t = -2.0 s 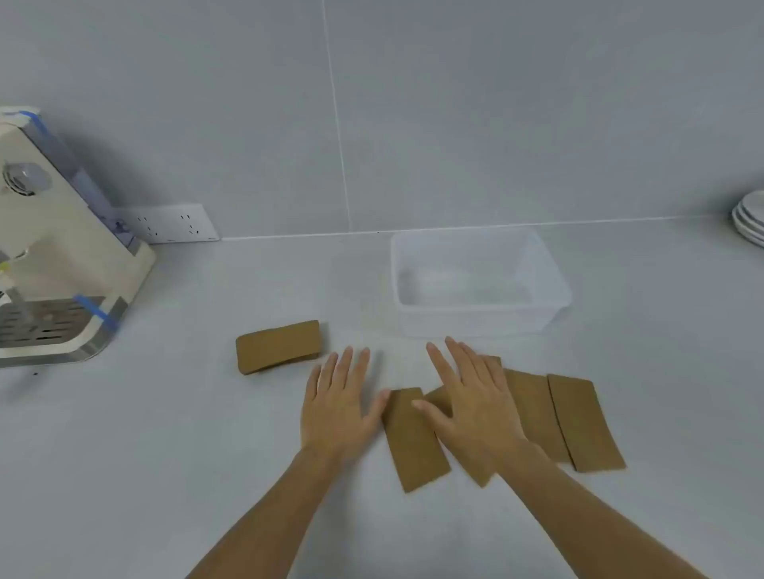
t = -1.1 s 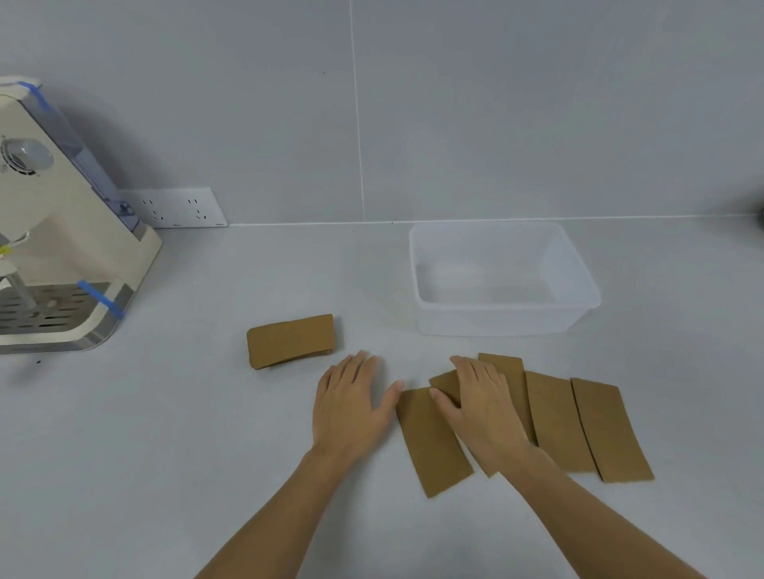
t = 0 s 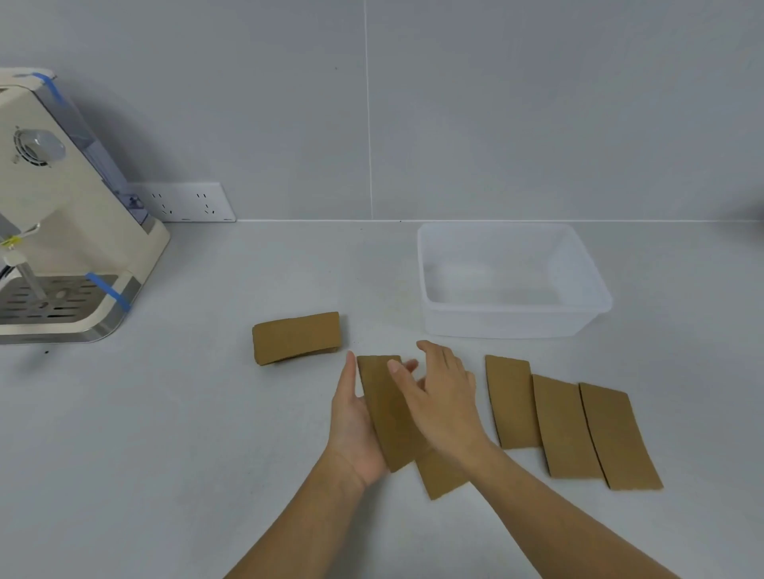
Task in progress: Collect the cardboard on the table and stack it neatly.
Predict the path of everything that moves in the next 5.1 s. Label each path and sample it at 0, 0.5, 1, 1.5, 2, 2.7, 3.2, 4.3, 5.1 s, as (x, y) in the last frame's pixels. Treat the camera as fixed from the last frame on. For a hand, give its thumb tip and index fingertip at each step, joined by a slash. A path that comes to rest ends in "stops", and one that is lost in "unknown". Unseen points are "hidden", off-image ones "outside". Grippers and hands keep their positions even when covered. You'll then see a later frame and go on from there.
brown cardboard sleeve: (390, 412) (349, 392) (347, 391) (384, 379) hidden hidden hidden hidden hidden
brown cardboard sleeve: (439, 469) (427, 432) (437, 415) (424, 360) (444, 379) (561, 404) (564, 412) hidden hidden
brown cardboard sleeve: (620, 437) (620, 437) (620, 437) (620, 437) (620, 437) (613, 424) (610, 427) (410, 373) (451, 378)
brown cardboard sleeve: (565, 427) (565, 427) (565, 427) (565, 427) (565, 427) (565, 427) (565, 427) (565, 427) (554, 405)
left hand: (356, 350)/(419, 366) (311, 343)/(370, 340) (309, 340)/(367, 339) (347, 321)/(415, 326) (411, 317)/(461, 335) (492, 331)/(537, 357) (497, 338)/(540, 363) (402, 326)/(437, 336) (442, 326)/(472, 344)
right hand: (395, 355)/(415, 334) (397, 423)/(442, 377) (424, 410)/(443, 371) (397, 347)/(421, 306) (407, 359)/(426, 336) (593, 381)/(635, 366) (606, 432)/(637, 414) (402, 367)/(413, 361) (528, 391)/(574, 375)

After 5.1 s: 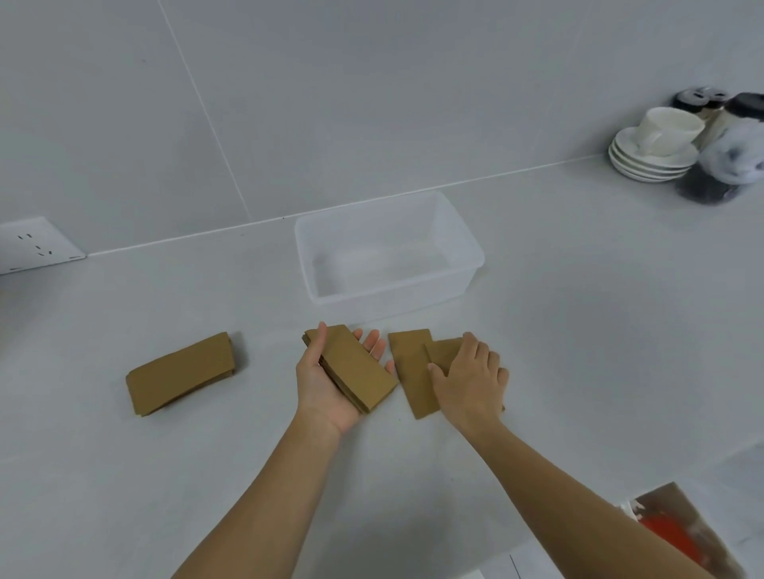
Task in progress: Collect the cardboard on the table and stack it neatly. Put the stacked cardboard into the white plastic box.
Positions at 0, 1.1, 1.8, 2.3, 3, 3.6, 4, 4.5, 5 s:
brown cardboard sleeve: (456, 364) (342, 370) (340, 386) (336, 385) hidden hidden hidden hidden hidden
brown cardboard sleeve: (414, 371) (414, 371) (415, 365) (408, 363) (334, 361) (348, 387) (338, 396) (326, 408) (282, 327)
left hand: (332, 319)/(368, 328) (316, 329)/(360, 324) (318, 342)/(342, 348) (311, 335)/(344, 344) (301, 324)/(350, 326) (357, 353)/(373, 350) (356, 377)/(373, 366) (337, 365)/(367, 372) (232, 359)/(264, 329)
right hand: (432, 358)/(469, 331) (317, 351)/(337, 340) (391, 366)/(433, 338) (397, 372)/(421, 347) (325, 371)/(341, 337) (357, 354)/(353, 354) (335, 338)/(323, 318) (320, 361)/(311, 347) (308, 288)/(311, 273)

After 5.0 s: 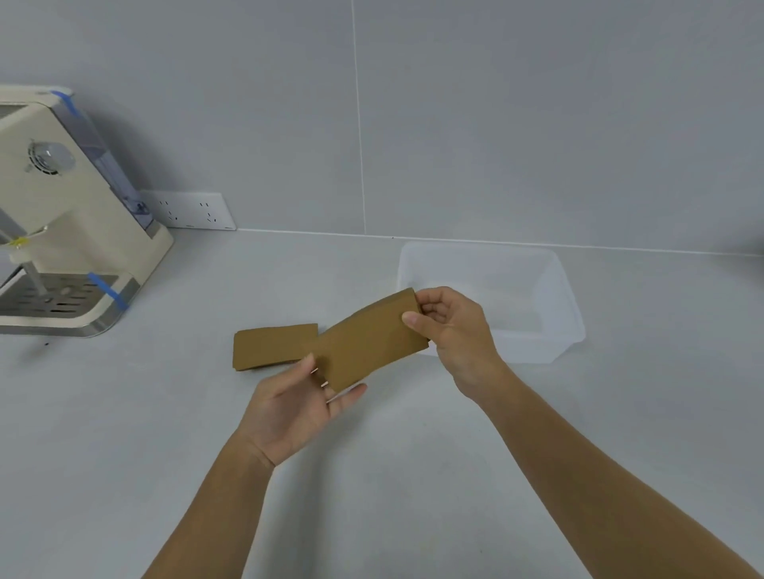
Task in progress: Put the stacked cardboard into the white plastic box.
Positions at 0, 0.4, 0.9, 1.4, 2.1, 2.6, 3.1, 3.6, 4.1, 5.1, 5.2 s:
brown cardboard sleeve: (368, 339) (342, 337) (302, 375) (262, 332) (266, 337) (271, 347) (267, 342) (263, 339) stops
left hand: (323, 353)/(352, 336) (313, 361)/(321, 356) (269, 386)/(274, 386) (232, 341)/(234, 342) (253, 334)/(246, 337) (253, 372)/(255, 352) (262, 366)/(247, 333) (243, 322)/(248, 326) (234, 329)/(241, 324) (232, 325)/(247, 327) (233, 327)/(245, 329)
right hand: (400, 312)/(407, 300) (381, 316)/(388, 304) (342, 357)/(350, 360) (299, 320)/(310, 326) (290, 321)/(318, 326) (289, 353)/(297, 343) (290, 356)/(295, 326) (281, 324)/(295, 316) (295, 311)/(293, 307) (297, 310)/(290, 321) (296, 315)/(290, 313)

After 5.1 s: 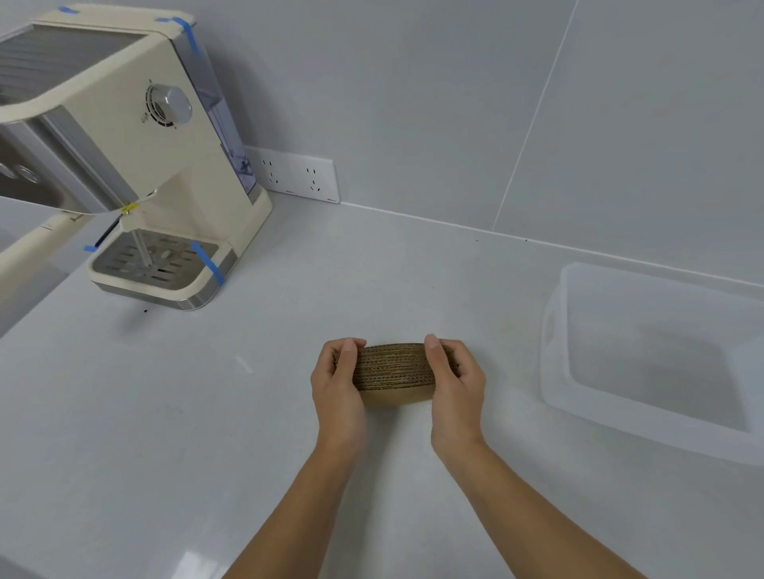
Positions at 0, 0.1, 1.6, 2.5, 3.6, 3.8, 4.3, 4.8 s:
brown cardboard sleeve: (394, 375) (395, 375) (397, 384) (398, 334) (758, 298) (709, 316) (655, 323) (638, 325)
left hand: (348, 340)/(367, 347) (348, 343)/(365, 350) (366, 407)/(358, 362) (367, 354)/(356, 315) (707, 292)/(694, 279) (667, 308)/(639, 303) (624, 316)/(595, 309) (614, 315)/(586, 314)
right hand: (428, 335)/(420, 350) (426, 342)/(422, 340) (438, 408)/(433, 358) (448, 342)/(461, 321) outside outside (705, 333)/(702, 339) (687, 335)/(681, 337)

